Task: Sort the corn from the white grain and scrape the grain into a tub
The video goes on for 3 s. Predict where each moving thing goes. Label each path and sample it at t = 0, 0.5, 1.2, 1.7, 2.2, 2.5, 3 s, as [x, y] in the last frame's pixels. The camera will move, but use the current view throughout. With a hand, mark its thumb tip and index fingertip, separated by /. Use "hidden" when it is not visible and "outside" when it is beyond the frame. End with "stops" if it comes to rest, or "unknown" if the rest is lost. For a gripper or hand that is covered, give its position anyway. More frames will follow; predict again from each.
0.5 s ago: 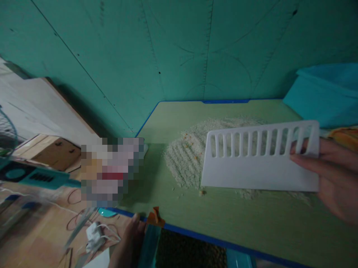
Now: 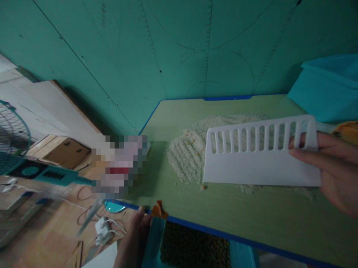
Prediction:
teal tub of kernels: [196, 249] [190, 258] outside outside [182, 267] [183, 267] [184, 261]
right hand: [284, 148]/[279, 136] [286, 149]/[281, 136] [284, 149]/[278, 132] [284, 150]/[278, 134] [287, 151]/[282, 136] [283, 150]/[279, 136] [291, 151]/[283, 141]

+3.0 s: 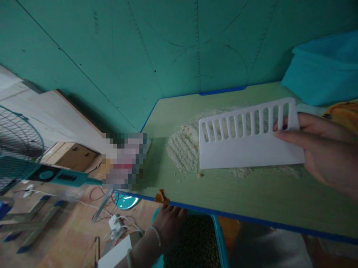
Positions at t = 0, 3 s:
left hand: [185, 225]/[189, 206] [170, 217]/[171, 198]
right hand: [272, 134]/[266, 127] [278, 131]/[270, 127]

